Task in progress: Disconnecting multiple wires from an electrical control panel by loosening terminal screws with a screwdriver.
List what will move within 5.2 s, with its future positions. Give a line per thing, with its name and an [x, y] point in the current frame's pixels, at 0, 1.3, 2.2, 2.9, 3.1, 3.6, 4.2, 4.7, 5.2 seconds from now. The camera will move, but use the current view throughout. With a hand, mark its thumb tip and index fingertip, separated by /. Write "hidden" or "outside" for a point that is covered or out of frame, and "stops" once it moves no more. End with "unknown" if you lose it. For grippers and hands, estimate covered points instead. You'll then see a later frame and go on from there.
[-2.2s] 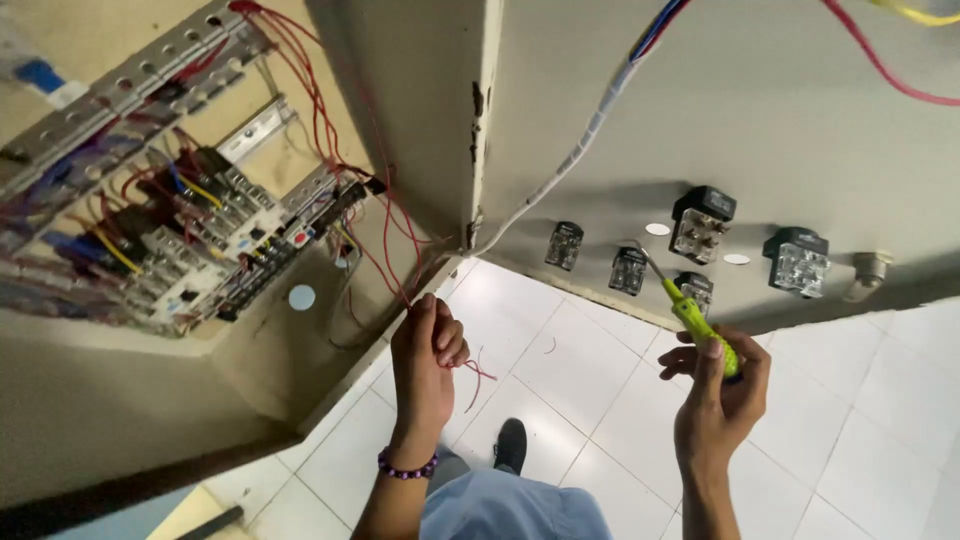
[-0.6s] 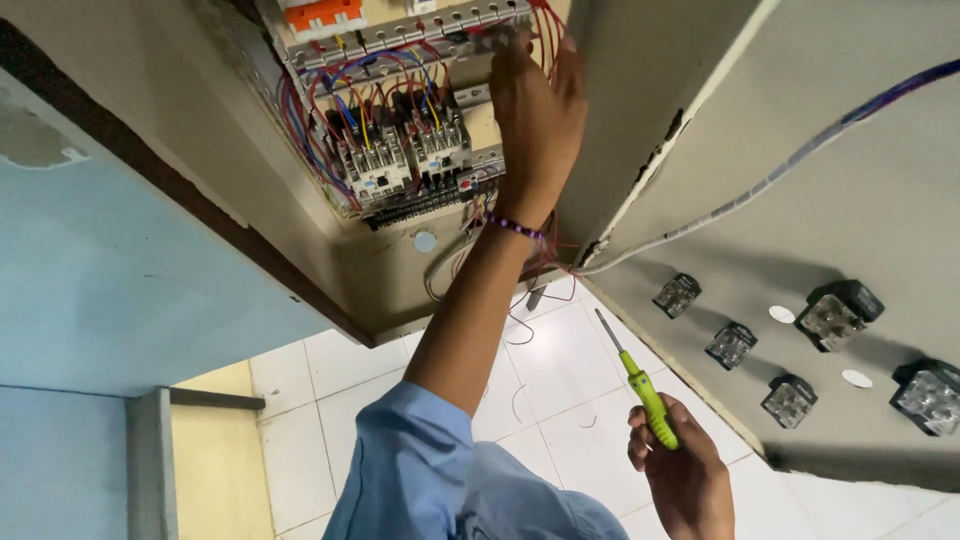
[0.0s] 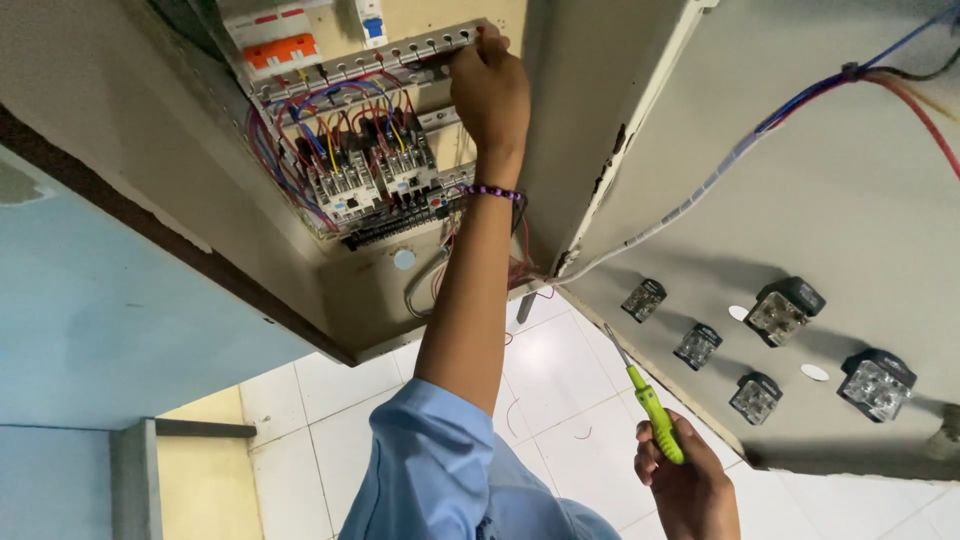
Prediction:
lime-green screwdriver: [646, 396] [619, 389] [532, 340] [430, 129] [417, 117] [395, 120] [394, 130] [396, 103] [454, 196]
bundle of red wires with black tape: [480, 57] [484, 101] [371, 236] [397, 236] [400, 240] [396, 240] [395, 243] [384, 260] [355, 252]
left hand: [482, 35]/[513, 47] [485, 113]/[503, 96] [366, 262]/[396, 259] [397, 258]/[425, 260] [401, 262]/[423, 257] [396, 260]/[423, 258] [395, 261]/[421, 260] [384, 277]/[412, 278] [351, 270]/[387, 272]
right hand: [681, 424]/[654, 419] [652, 414]/[625, 410] [539, 360]/[529, 356] [429, 143]/[429, 133] [421, 137]/[419, 114] [390, 110]/[413, 126] [368, 143]/[412, 97] [416, 117]/[425, 114] [476, 206]/[471, 201]

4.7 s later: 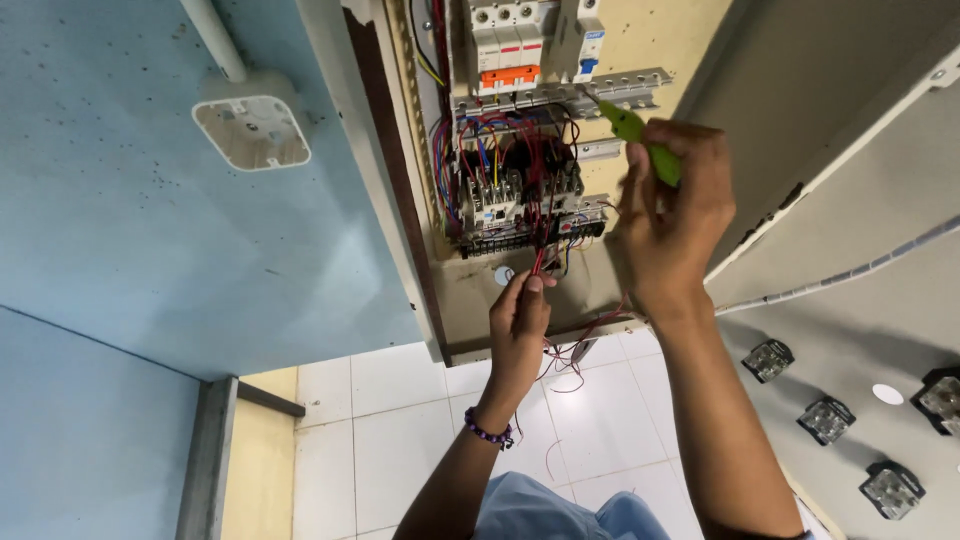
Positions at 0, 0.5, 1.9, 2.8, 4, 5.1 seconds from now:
lime-green screwdriver: [630, 127] [633, 218] [587, 221] [603, 229] [604, 214] [600, 216]
bundle of red wires with black tape: [537, 267] [523, 254] [516, 225] [580, 227] [542, 270] [518, 299]
left hand: [537, 282]/[558, 288] [519, 270]/[545, 278] [510, 242]/[538, 245] [576, 251]/[600, 238] [530, 280]/[542, 306] [508, 316]/[530, 335]
right hand: [645, 141]/[655, 140] [653, 230]/[650, 225] [580, 229]/[594, 206] [600, 224]/[608, 230] [610, 220]/[610, 222] [610, 226]/[625, 218]

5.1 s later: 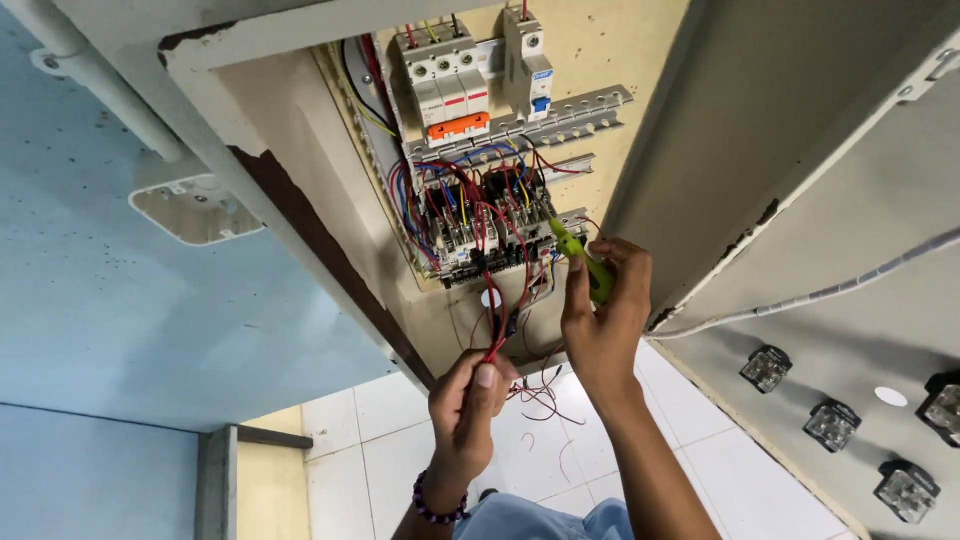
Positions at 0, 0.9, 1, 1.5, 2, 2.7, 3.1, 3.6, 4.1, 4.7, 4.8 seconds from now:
lime-green screwdriver: [571, 249] [607, 264] [641, 277] [577, 241] [608, 281] [665, 492] [647, 489] [652, 464] [685, 428] [517, 299] [515, 284]
bundle of red wires with black tape: [495, 348] [492, 321] [478, 330] [479, 335] [479, 327] [494, 349] [458, 353] [430, 354] [419, 354] stops
left hand: [485, 371]/[512, 383] [514, 332]/[518, 344] [499, 337]/[501, 347] [495, 342]/[498, 349] [497, 333]/[500, 339] [491, 374]/[513, 378] [455, 381]/[484, 382] [425, 387]/[457, 386] [411, 388]/[445, 385] stops
right hand: [582, 259]/[597, 249] [631, 266]/[673, 262] [664, 242]/[682, 241] [556, 151]/[554, 175] [590, 209]/[594, 270] [632, 399]/[636, 424] [633, 446]/[629, 436] [643, 435]/[672, 433] [709, 435]/[696, 414] [519, 316]/[516, 292] [517, 300]/[514, 275]

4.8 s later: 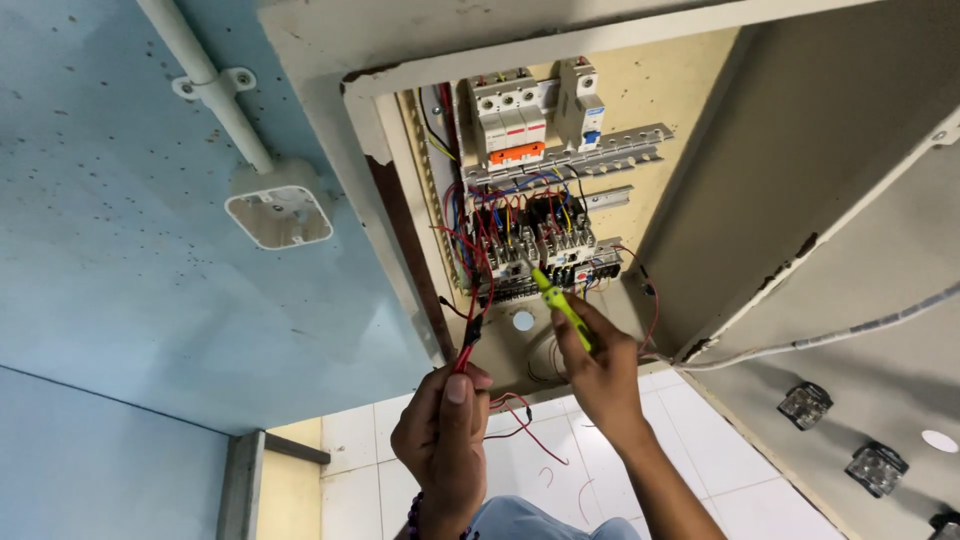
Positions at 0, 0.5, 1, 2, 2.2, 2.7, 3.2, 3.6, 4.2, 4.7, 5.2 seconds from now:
lime-green screwdriver: [557, 301] [541, 294] [541, 316] [498, 295] [498, 291] [512, 303] [531, 317] [544, 290] [551, 293] [543, 292] [538, 289]
bundle of red wires with black tape: [466, 351] [442, 333] [505, 377] [462, 364] [456, 364] [475, 334] [455, 336] [454, 340] [454, 345] [463, 351] [455, 336]
left hand: [457, 382]/[489, 384] [427, 367]/[463, 369] [496, 413]/[526, 425] [448, 402]/[484, 416] [444, 402]/[476, 416] [459, 369]/[499, 384] [440, 375]/[478, 388] [440, 375]/[476, 389] [438, 378]/[474, 399] [447, 384]/[483, 403] [439, 376]/[477, 387]
right hand: [558, 315]/[555, 293] [545, 306]/[539, 299] [546, 331]/[542, 322] [510, 344]/[502, 289] [491, 319]/[500, 284] [515, 328]/[527, 319] [531, 350]/[529, 342] [545, 312]/[547, 312] [557, 310]/[561, 314] [551, 312]/[557, 302] [546, 314]/[553, 300]

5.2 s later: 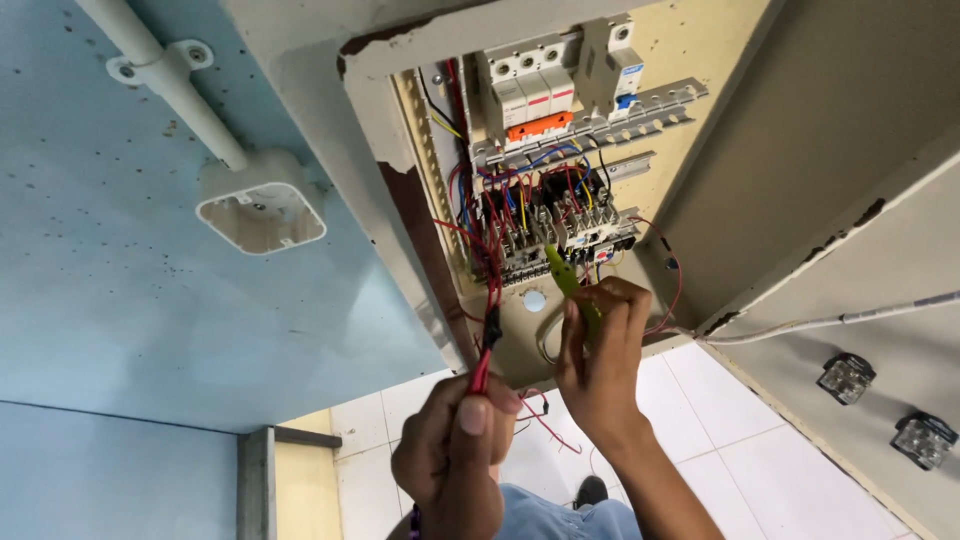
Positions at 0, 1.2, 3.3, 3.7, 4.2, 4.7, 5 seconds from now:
lime-green screwdriver: [566, 280] [581, 275] [615, 226] [624, 231] [560, 226] [592, 295] [583, 260]
bundle of red wires with black tape: [486, 353] [552, 406] [543, 418] [533, 404] [540, 409] [565, 414] [564, 421]
left hand: [474, 406]/[515, 408] [542, 464]/[578, 476] [530, 459]/[576, 474] [529, 441]/[559, 458] [538, 448]/[569, 457] [558, 457]/[591, 472] [560, 466]/[590, 474]
right hand: [576, 308]/[584, 292] [582, 301]/[586, 285] [534, 204]/[505, 180] [539, 197]/[506, 186] [528, 213]/[503, 195] [569, 281]/[543, 275] [541, 238]/[525, 223]

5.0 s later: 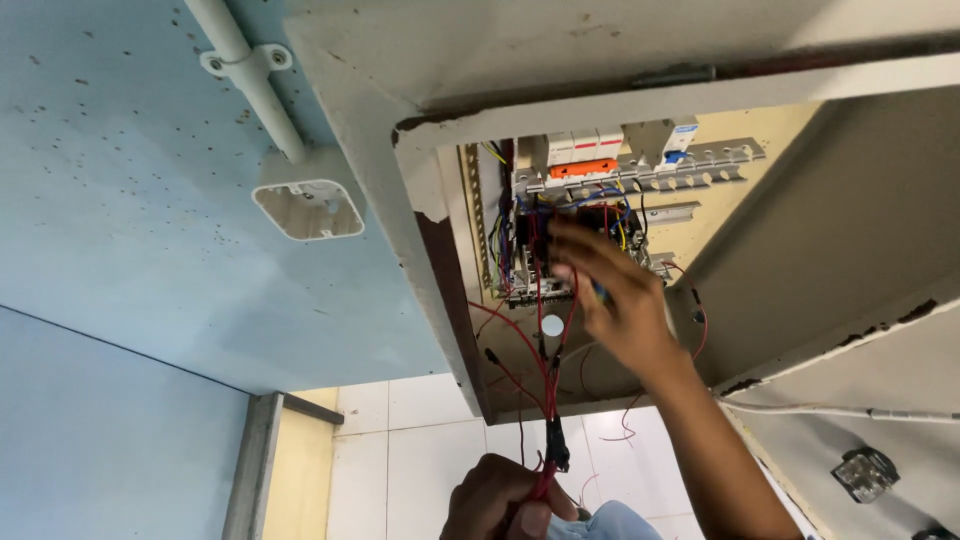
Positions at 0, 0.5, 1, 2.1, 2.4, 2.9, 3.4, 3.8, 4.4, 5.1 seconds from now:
lime-green screwdriver: [603, 297] [607, 289] [622, 295] [683, 375] [612, 330] [595, 319] [594, 310] [656, 387] [652, 376] [649, 366]
bundle of red wires with black tape: [554, 453] [535, 456] [540, 455] [462, 414] [459, 412] [463, 420] [472, 424] [452, 416] [474, 421] [481, 446]
left hand: [539, 497]/[570, 511] [516, 494]/[549, 512] [525, 491]/[553, 508] [448, 477]/[458, 493] [443, 479]/[455, 493] [440, 485]/[461, 493] [450, 485]/[467, 504] [433, 474]/[455, 496] [450, 477]/[475, 500] [465, 499]/[495, 523]
right hand: [565, 269]/[552, 251] [583, 260]/[567, 277] [595, 261]/[582, 253] [688, 413]/[712, 386] [605, 359]/[627, 337] [594, 352]/[612, 327] [599, 359]/[604, 331] [670, 342]/[708, 344] [589, 249]/[564, 232] [601, 355]/[596, 344]

